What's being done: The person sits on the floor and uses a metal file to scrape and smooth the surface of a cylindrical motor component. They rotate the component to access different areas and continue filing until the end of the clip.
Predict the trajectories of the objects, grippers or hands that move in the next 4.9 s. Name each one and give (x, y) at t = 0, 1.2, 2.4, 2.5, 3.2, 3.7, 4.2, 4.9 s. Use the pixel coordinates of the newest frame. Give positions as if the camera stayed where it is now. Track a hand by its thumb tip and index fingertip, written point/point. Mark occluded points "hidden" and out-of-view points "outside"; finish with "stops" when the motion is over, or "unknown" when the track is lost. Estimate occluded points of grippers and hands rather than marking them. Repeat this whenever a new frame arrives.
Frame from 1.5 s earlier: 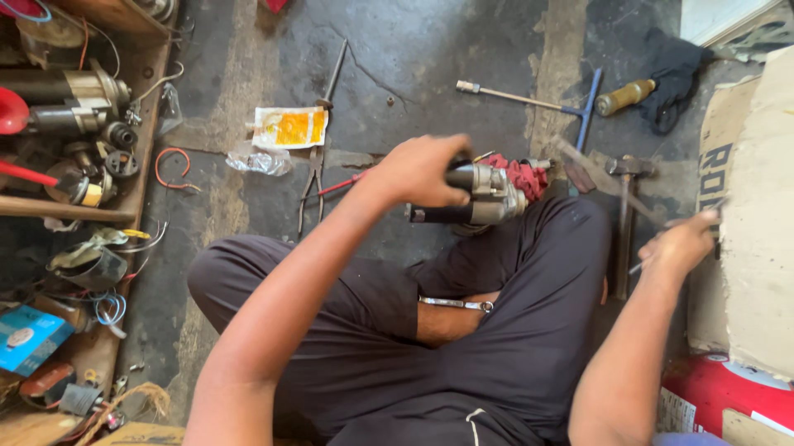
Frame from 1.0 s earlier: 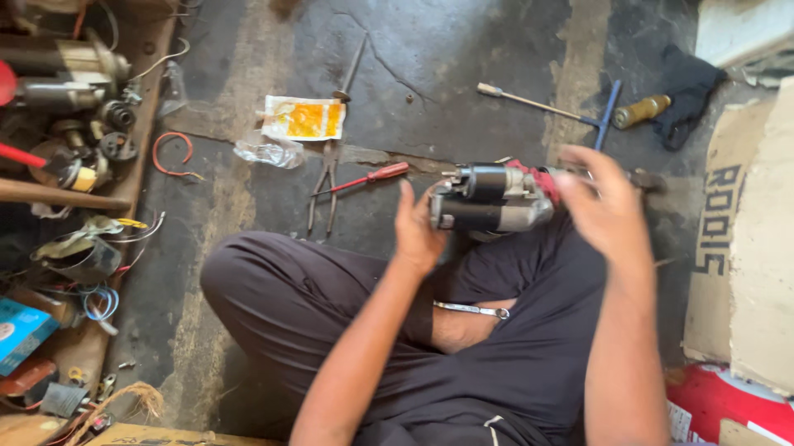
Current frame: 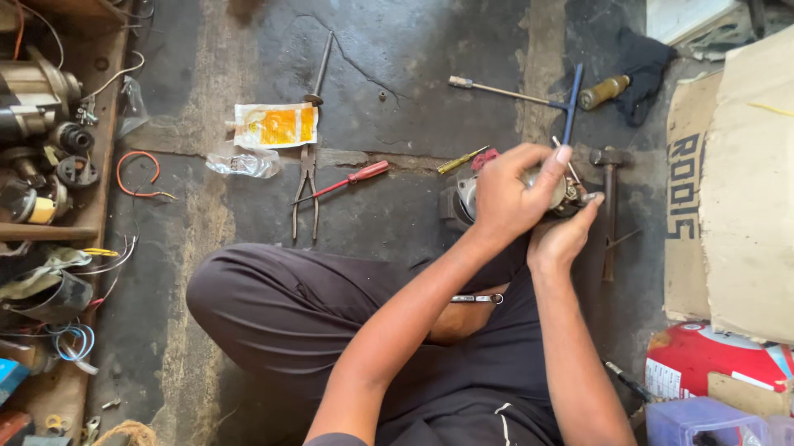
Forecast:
flat blue metal file: hidden hidden hidden (578, 134) (557, 305) (552, 298) (547, 295) (544, 288)
left hand: (563, 158)/(559, 165) (498, 233)/(494, 144) (539, 247)/(488, 168) (541, 248)/(488, 170) (542, 250)/(494, 168) (545, 245)/(493, 168) (544, 242)/(493, 167) (542, 237)/(491, 168)
right hand: (605, 200)/(576, 176) (578, 233)/(579, 226) (563, 162)/(578, 146) (578, 144)/(591, 131) (542, 316)/(557, 295) (544, 305)/(557, 288) (544, 300)/(550, 284) (541, 296)/(548, 283)

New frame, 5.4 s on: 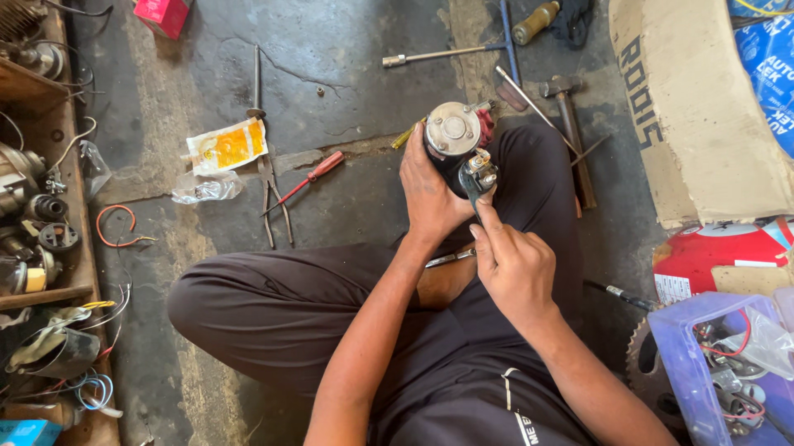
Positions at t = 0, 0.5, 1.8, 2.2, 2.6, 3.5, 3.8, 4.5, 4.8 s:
black and silver starter motor: (458, 147) (458, 147) (458, 147) (457, 147) (457, 146) (442, 142) (446, 141) (441, 133) (442, 133)
flat blue metal file: (480, 212) (480, 212) (473, 216) (474, 216) (473, 246) (499, 203) (486, 205) (476, 203) (481, 193)
left hand: (493, 181)/(414, 126) (492, 181)/(412, 125) (488, 180)/(413, 123) (485, 181)/(412, 124) (488, 202)/(418, 115) (436, 189)/(425, 114) (445, 188)/(425, 116) (445, 159)/(414, 147) (439, 162)/(414, 144)
right hand: (474, 228)/(479, 194) (479, 233)/(483, 199) (480, 222)/(470, 235) (480, 223)/(471, 237) (477, 249)/(476, 246) (489, 196)/(482, 185) (474, 195)/(470, 191) (461, 190)/(461, 186) (463, 184)/(466, 180)

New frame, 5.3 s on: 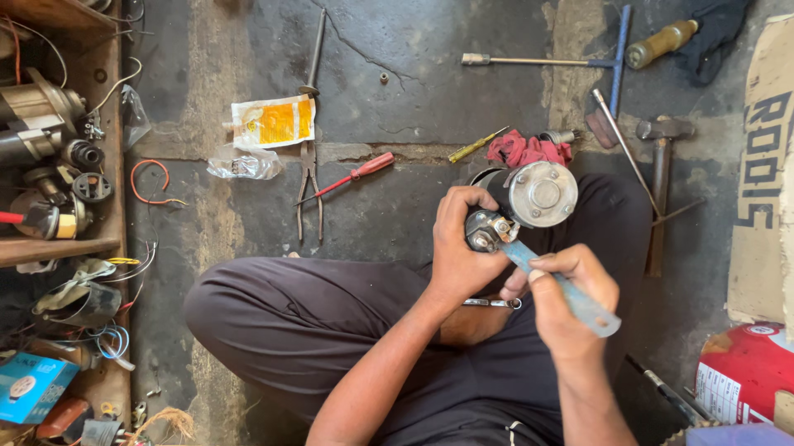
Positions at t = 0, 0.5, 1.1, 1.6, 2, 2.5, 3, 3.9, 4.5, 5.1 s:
right hand: (538, 264)/(540, 263) (531, 269)/(532, 268) (535, 266)/(536, 265) (532, 269)/(532, 268) (534, 270)/(532, 271) (519, 257)/(531, 255) stops

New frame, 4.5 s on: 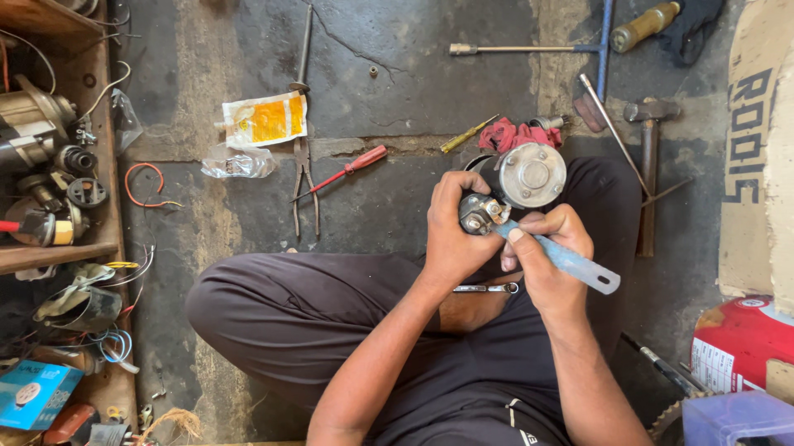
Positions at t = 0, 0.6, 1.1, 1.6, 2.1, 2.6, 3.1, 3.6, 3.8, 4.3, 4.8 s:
flat blue metal file: (556, 255) (554, 254) (554, 257) (555, 256) (553, 258) (549, 258) (548, 259) (552, 257) (554, 261) (612, 244) (597, 241)
right hand: (514, 231)/(532, 231) (515, 231)/(532, 230) (517, 232)/(532, 233) (515, 232)/(533, 231) (512, 230)/(530, 233) (513, 229)/(531, 232) (513, 230)/(531, 233) (511, 227)/(528, 228) (526, 227)/(541, 226) (569, 214)/(583, 201) (558, 205)/(569, 204)

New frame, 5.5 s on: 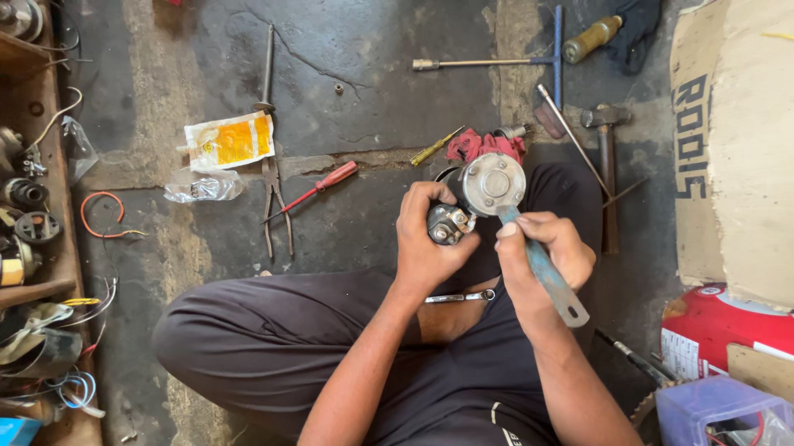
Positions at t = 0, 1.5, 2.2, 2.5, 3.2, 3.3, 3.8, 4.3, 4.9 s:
flat blue metal file: (541, 264) (547, 262) (544, 264) (546, 264) (540, 261) (543, 262) (551, 254) (554, 255) (555, 246)

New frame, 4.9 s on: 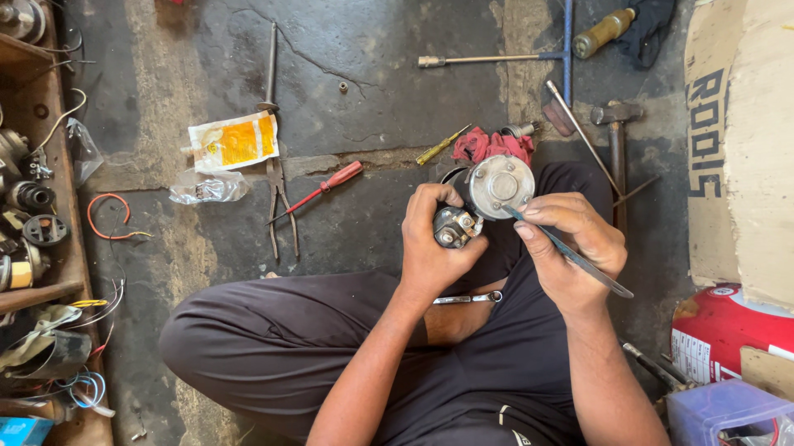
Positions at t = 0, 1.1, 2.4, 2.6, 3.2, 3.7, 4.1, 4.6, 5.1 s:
flat blue metal file: (567, 251) (563, 245) (515, 223) (521, 232) (521, 231) (523, 232) (522, 229) (520, 226) (583, 227)
right hand: (517, 223)/(533, 214) (515, 222)/(530, 211) (524, 245)/(513, 209) (531, 250)/(519, 214) (531, 247)/(519, 215) (529, 241)/(518, 211) (530, 240)/(519, 211) (530, 243)/(515, 210) (573, 226)/(583, 198)

